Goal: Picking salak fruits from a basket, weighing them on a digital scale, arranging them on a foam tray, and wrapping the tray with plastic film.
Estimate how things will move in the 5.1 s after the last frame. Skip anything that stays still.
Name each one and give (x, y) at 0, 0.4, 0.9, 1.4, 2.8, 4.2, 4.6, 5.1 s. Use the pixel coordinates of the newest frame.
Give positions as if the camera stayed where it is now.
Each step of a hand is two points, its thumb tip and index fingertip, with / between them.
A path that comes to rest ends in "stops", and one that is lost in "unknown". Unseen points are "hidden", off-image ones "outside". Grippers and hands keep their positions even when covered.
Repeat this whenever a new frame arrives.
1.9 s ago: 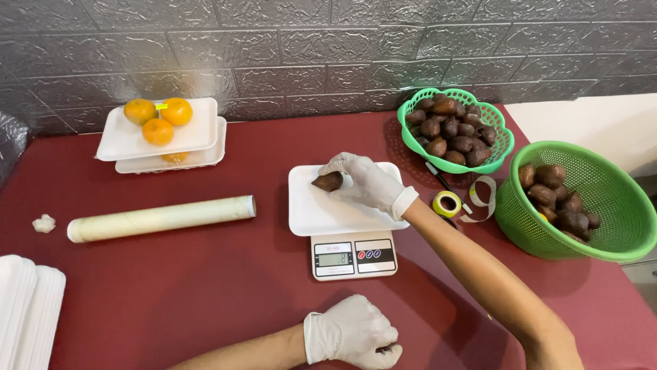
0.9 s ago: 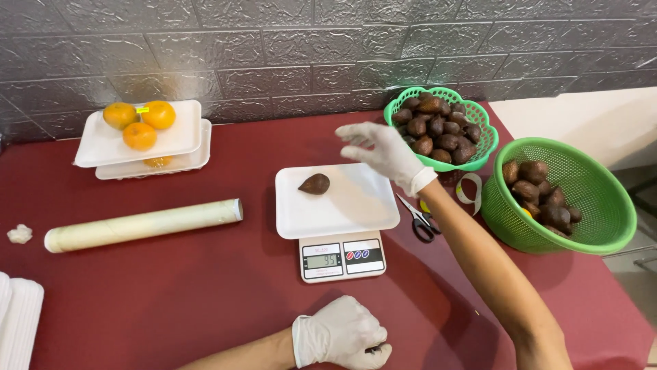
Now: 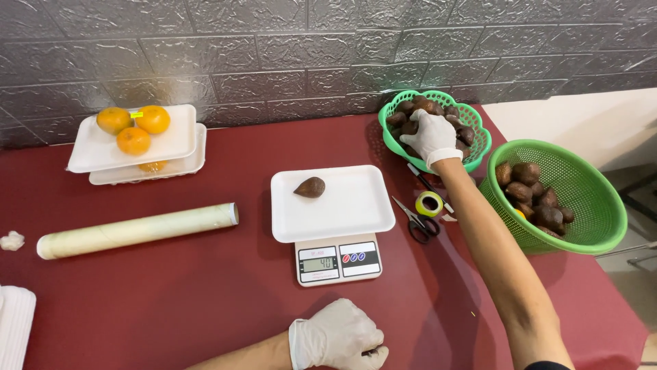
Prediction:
brown salak fruit: hidden (413, 122) (344, 173) (340, 185) stops
right hand: (402, 137)/(414, 119) (402, 129)/(408, 113) (346, 187)/(343, 162) (342, 196)/(337, 176) (420, 155)/(405, 144) (340, 205)/(339, 179) (433, 155)/(431, 148) (425, 155)/(435, 147)

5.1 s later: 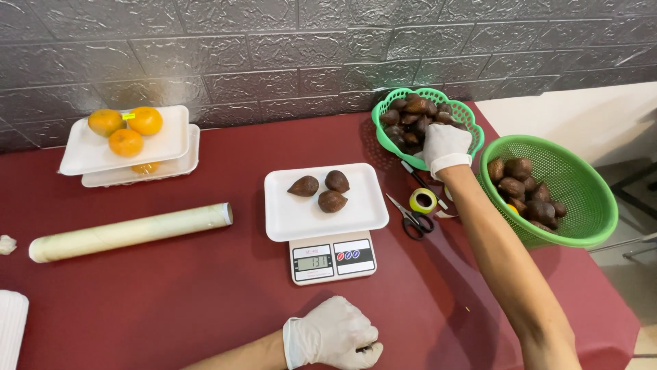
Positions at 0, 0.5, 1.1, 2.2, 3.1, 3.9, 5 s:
brown salak fruit: hidden (426, 133) (362, 191) (356, 199) stops
right hand: (419, 153)/(429, 144) (422, 146)/(429, 131) (363, 199)/(362, 186) (354, 212)/(351, 193) (426, 155)/(433, 134) (357, 175)/(359, 168) (450, 147)/(439, 139)

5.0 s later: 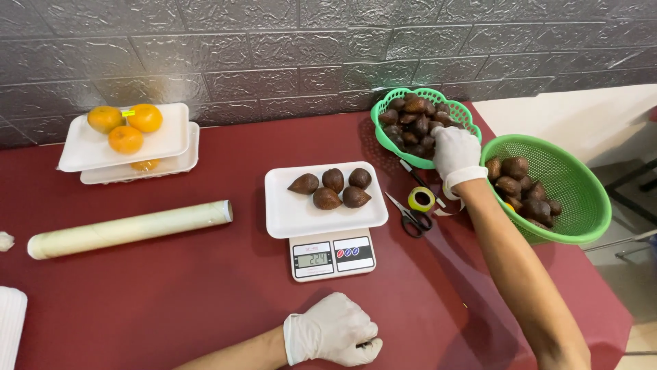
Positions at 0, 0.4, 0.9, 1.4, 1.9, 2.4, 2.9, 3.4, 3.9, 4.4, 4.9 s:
brown salak fruit: hidden hidden hidden (415, 136) (301, 195) (297, 201) (295, 212) stops
white foam tray: (325, 199) (325, 199) (325, 199) (325, 199) (325, 199) (325, 199) (325, 199) (325, 199) (326, 198) (322, 199) (300, 240)
left hand: (376, 337)/(349, 338) (376, 335)/(347, 337) (377, 336)/(348, 338) (377, 334)/(350, 337) (376, 335)/(352, 338) (375, 335)/(350, 337) (375, 335)/(347, 338) (381, 334)/(351, 341) (277, 219)/(267, 199) (262, 213)/(272, 211) (230, 240)/(249, 238)
right hand: (447, 147)/(436, 140) (447, 157)/(433, 152) (441, 155)/(436, 151) (411, 146)/(410, 132) (287, 204)/(293, 188) (283, 212)/(287, 188) (347, 191)/(347, 184) (389, 195)/(391, 174) (380, 196)/(372, 194) (373, 202)/(369, 197) (359, 241)/(350, 233)

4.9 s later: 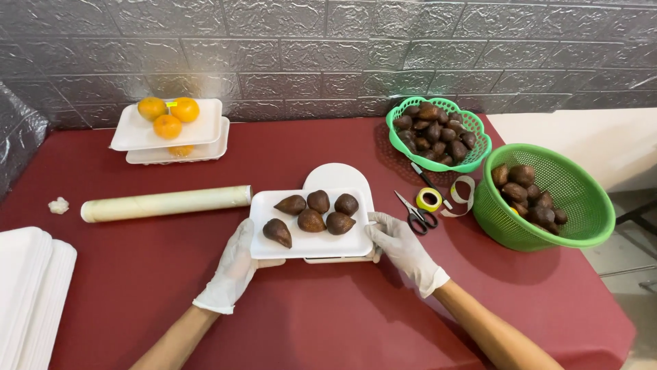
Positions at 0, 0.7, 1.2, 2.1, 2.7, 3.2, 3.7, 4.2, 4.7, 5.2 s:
brown salak fruit: (292, 205) (292, 205) (292, 205) (292, 205) (289, 231) (291, 232) (289, 237) (380, 238) stops
brown salak fruit: (318, 201) (318, 201) (318, 201) (318, 201) (313, 233) (311, 237) (312, 237) (318, 235) stops
brown salak fruit: (340, 223) (340, 223) (340, 223) (336, 249) (334, 252) (331, 257) (331, 257) (387, 193) stops
brown salak fruit: (277, 232) (277, 232) (277, 232) (277, 232) (283, 253) (288, 254) (288, 262) (400, 235) stops
white foam tray: (311, 223) (295, 239) (299, 243) (312, 253) (312, 254) (312, 254) (312, 254) (309, 254) (318, 254) (332, 253)
white digital kitchen scale: (338, 208) (334, 207) (355, 156) (361, 141) stops
left hand: (250, 216)/(266, 218) (232, 238)/(245, 221) (236, 240)/(242, 226) (273, 258)/(249, 250) (290, 277)/(295, 226) (306, 280)/(295, 220) (306, 285)/(293, 217) (268, 236)/(266, 214) (256, 236)/(247, 253) (287, 272)/(270, 289)
right hand: (365, 229)/(358, 223) (356, 261)/(349, 233) (366, 195)/(367, 178) (324, 273)/(319, 215) (313, 276)/(306, 222) (306, 279)/(299, 228) (308, 287)/(296, 219) (349, 269)/(360, 271) (376, 249)/(374, 254) (375, 242)/(380, 218)

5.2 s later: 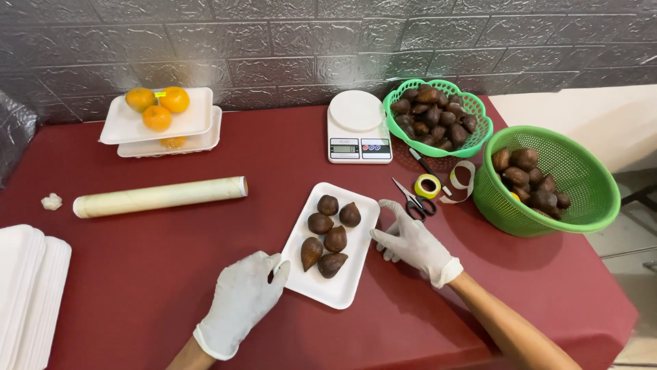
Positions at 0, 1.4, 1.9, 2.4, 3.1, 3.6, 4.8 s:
white foam tray: (328, 245) (378, 219) (388, 214) stops
roll of plastic cling film: (160, 196) (160, 196) (160, 196) (160, 197) (218, 212) (254, 224) (260, 225)
left hand: (284, 264)/(268, 281) (364, 269)/(340, 267) (366, 263)/(347, 254) (190, 218)/(185, 176) (249, 204)/(221, 173) (272, 213)/(257, 168) (271, 212)/(262, 170)
right hand: (371, 232)/(377, 208) (413, 222)/(407, 210) (422, 216)/(417, 206) (409, 204)/(415, 193) (279, 165)/(277, 146) (287, 159)/(290, 156) (292, 168)/(291, 173)

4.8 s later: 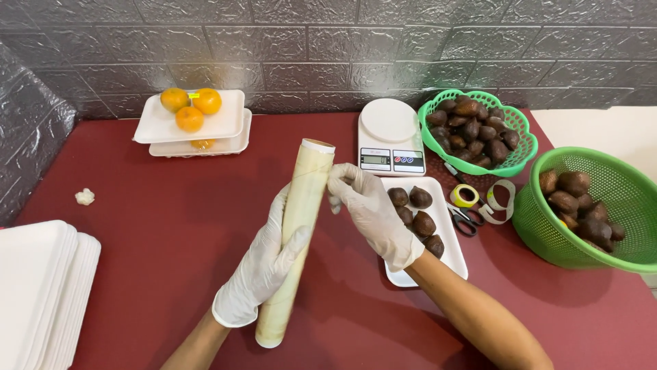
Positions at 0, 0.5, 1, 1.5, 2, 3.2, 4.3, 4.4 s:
roll of plastic cling film: (295, 243) (296, 244) (296, 246) (291, 239) (291, 239) (314, 219) (319, 225) (318, 226)
left hand: (306, 228)/(297, 182) (306, 221)/(298, 177) (309, 228)/(302, 183) (304, 219)/(291, 174) (302, 220)/(299, 190) (318, 234)/(312, 187) (317, 244)/(314, 188) (312, 242)/(322, 196)
right hand: (328, 181)/(326, 186) (329, 169)/(324, 165) (337, 172)/(343, 188) (344, 161)/(342, 168) (347, 153)/(344, 164) (316, 190)/(320, 161) (363, 151)/(373, 168) (364, 146)/(364, 163)

